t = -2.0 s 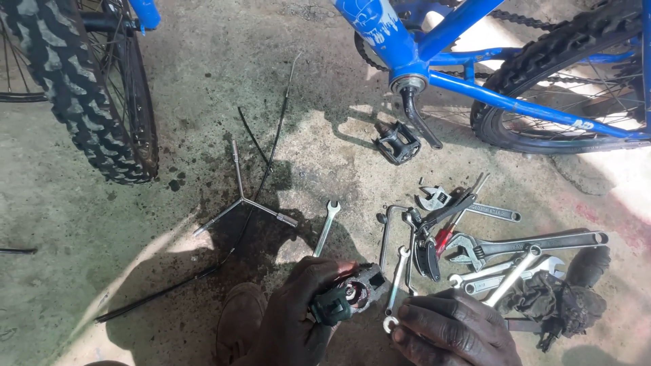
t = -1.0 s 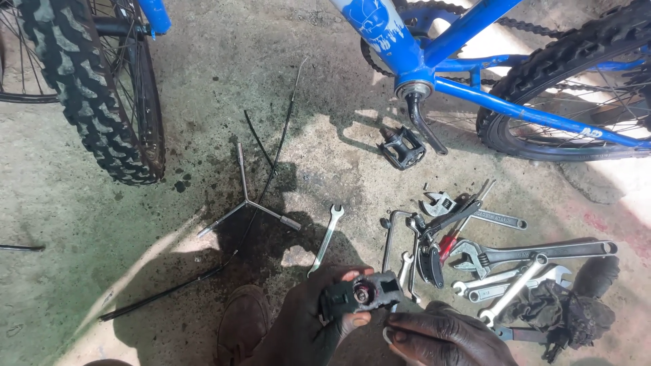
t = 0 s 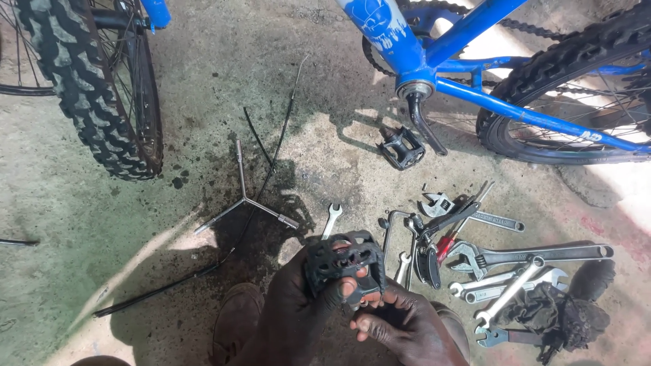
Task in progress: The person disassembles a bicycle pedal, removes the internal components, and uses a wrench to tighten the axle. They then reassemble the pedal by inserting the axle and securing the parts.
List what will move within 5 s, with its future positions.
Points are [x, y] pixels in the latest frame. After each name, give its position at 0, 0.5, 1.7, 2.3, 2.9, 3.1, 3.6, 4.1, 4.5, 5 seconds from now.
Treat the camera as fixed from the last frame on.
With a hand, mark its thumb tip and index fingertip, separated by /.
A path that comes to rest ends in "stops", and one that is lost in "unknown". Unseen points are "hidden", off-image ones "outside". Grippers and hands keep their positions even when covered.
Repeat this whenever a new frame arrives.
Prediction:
black bicycle pedal: [344, 264] [361, 281] [370, 281] [322, 255] [353, 231] [357, 234] [368, 248] [384, 272] [385, 281] [384, 282]
left hand: [348, 289]/[348, 256] [359, 302]/[361, 270] [364, 305]/[369, 271] [327, 277]/[323, 247] [352, 253]/[357, 228] [355, 257]/[360, 229] [368, 270]/[371, 235] [372, 291]/[375, 258] [371, 297]/[385, 261] [372, 287]/[376, 266]
right hand: [364, 322]/[356, 309] [361, 315]/[359, 310] [371, 318]/[369, 315] [380, 303]/[366, 286] [400, 261]/[401, 241] [400, 256]/[398, 245] [390, 277]/[391, 266] [390, 294]/[399, 292] [395, 301]/[406, 302] [399, 303]/[411, 302]

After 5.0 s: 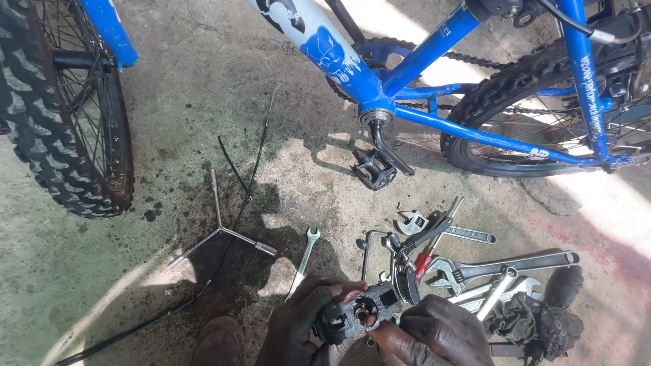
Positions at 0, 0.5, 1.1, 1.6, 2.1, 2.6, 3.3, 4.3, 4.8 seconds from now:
black bicycle pedal: [358, 312] [361, 316] [359, 318] [358, 321] [359, 328] [352, 325] [316, 303] [276, 290] [268, 298]
left hand: [347, 318]/[351, 296] [348, 317]/[346, 298] [349, 328]/[349, 303] [346, 331]/[355, 301] [349, 328]/[357, 306] [343, 335]/[351, 303] [319, 324]/[320, 293] [281, 310]/[280, 278] [272, 319]/[273, 285]
right hand: [373, 333]/[384, 331] [374, 329]/[399, 340] [362, 342]/[380, 332] [367, 339]/[365, 332] [387, 342]/[394, 326] [383, 347]/[381, 338] [528, 334]/[524, 316] [457, 302]/[458, 295] [435, 308]/[432, 291]

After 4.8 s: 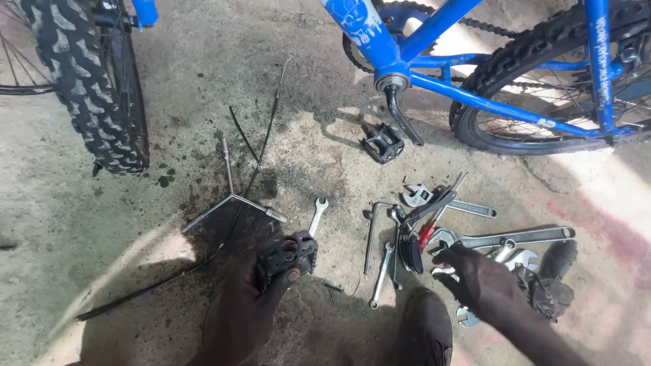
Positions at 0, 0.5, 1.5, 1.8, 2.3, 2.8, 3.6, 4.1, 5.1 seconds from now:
black bicycle pedal: [287, 258] [293, 266] [298, 261] [267, 240] [243, 234] [238, 233] stops
left hand: [292, 277]/[291, 247] [298, 284]/[295, 256] [297, 274]/[300, 251] [278, 258]/[274, 233] [253, 249]/[241, 222] [250, 248]/[236, 221] [250, 246]/[239, 221] [248, 245]/[241, 226] [245, 245]/[235, 225]
right hand: [441, 277]/[438, 262] [416, 242]/[423, 233] [438, 206]/[440, 203] [462, 224]/[456, 217] [472, 230]/[465, 220] [462, 229]/[459, 224] [471, 227]/[457, 223] [427, 246]/[439, 238] [453, 259]/[460, 255]

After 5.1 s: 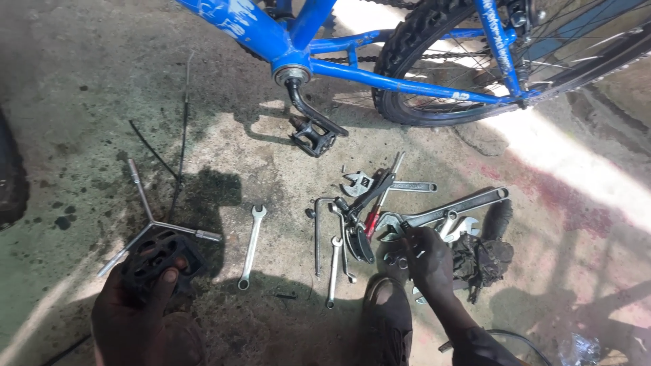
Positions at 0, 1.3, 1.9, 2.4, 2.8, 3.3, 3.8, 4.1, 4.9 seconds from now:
black bicycle pedal: [159, 265] [149, 263] [151, 262] [121, 257] [97, 248] [186, 239] [209, 258] [190, 261] [218, 274]
left hand: [170, 281]/[155, 260] [164, 273]/[152, 258] [168, 273]/[155, 257] [139, 267]/[119, 250] [114, 259]/[94, 243] [196, 251]/[186, 230] [227, 273]/[208, 243] [209, 274]/[191, 248] [235, 287]/[232, 261]
right hand: [404, 244]/[410, 238] [368, 239]/[374, 239] [366, 238]/[370, 237] [354, 247]/[364, 228] [329, 262]/[351, 200] [327, 267]/[345, 202] [359, 236]/[380, 192] [370, 231]/[392, 203] [332, 281]/[348, 228]

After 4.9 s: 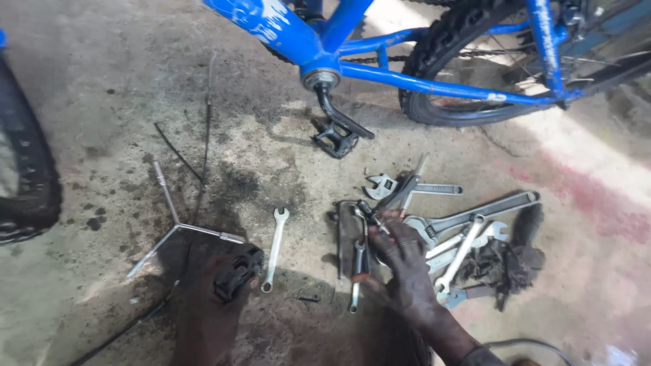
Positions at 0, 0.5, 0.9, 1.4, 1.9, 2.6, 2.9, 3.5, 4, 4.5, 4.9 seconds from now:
black bicycle pedal: [239, 272] [250, 260] [264, 253] [268, 280] [285, 289] [165, 277] [87, 266] [135, 241] [283, 283] [275, 286] [274, 285]
black folding multi-tool: [381, 245] [382, 245] [402, 245] [416, 236] [410, 227] [402, 225] [415, 226] [402, 223] stops
dark greasy rag: [500, 266] [500, 266] [500, 266] [500, 266] [500, 266] [500, 266] [500, 266] [504, 257] [502, 261] [510, 258] [595, 278]
left hand: [256, 286]/[252, 259] [262, 275]/[262, 251] [275, 269]/[273, 249] [281, 294]/[275, 269] [287, 300]/[292, 260] [189, 286]/[180, 267] [110, 270]/[99, 264] [156, 254]/[140, 231] [293, 299]/[287, 275] [286, 302]/[283, 284] [282, 301]/[284, 284]
right hand: [352, 280]/[370, 227] [373, 257]/[393, 229] [389, 253]/[407, 248] [415, 238]/[426, 238] [411, 237]/[427, 224] [413, 239]/[417, 233] [433, 236]/[438, 234] [474, 248]/[479, 243] [477, 273]/[483, 265] [536, 267]/[535, 275] outside

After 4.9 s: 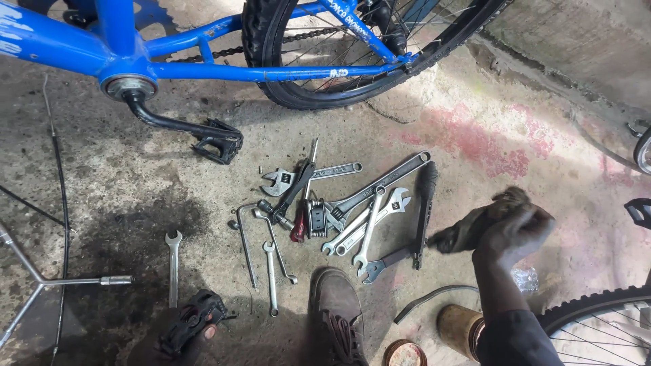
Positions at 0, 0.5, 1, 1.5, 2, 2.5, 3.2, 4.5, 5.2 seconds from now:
black bicycle pedal: [193, 322] [187, 327] [183, 323] [78, 316] [19, 337] [0, 362] outside [200, 290] [262, 279]
Y-shaped socket wrench: [43, 283] [43, 283] [43, 283] [43, 283] [43, 283] [43, 283] [43, 283] [55, 293] [115, 320]
black folding multi-tool: [315, 219] [315, 219] [379, 210] [347, 209] [289, 179] [306, 210] [338, 220] stops
dark greasy rag: [483, 224] [426, 235] stops
black-handled pliers: [295, 188] [295, 188] [295, 188] [295, 188] [279, 196] [296, 197] [302, 196] stops
left hand: [207, 337]/[206, 318] [204, 340]/[194, 317] [202, 333]/[191, 307] [108, 323]/[92, 304] [55, 342]/[35, 329] [41, 364]/[18, 344] outside [62, 278]/[41, 283] [137, 322]/[130, 307]
right hand: [524, 206]/[525, 210] [322, 230]/[344, 215] [377, 216]/[383, 222] [337, 222]/[362, 211] [286, 196]/[285, 190] [310, 211]/[304, 199] [110, 320]/[128, 300] [204, 334]/[204, 257] [265, 323]/[256, 247]

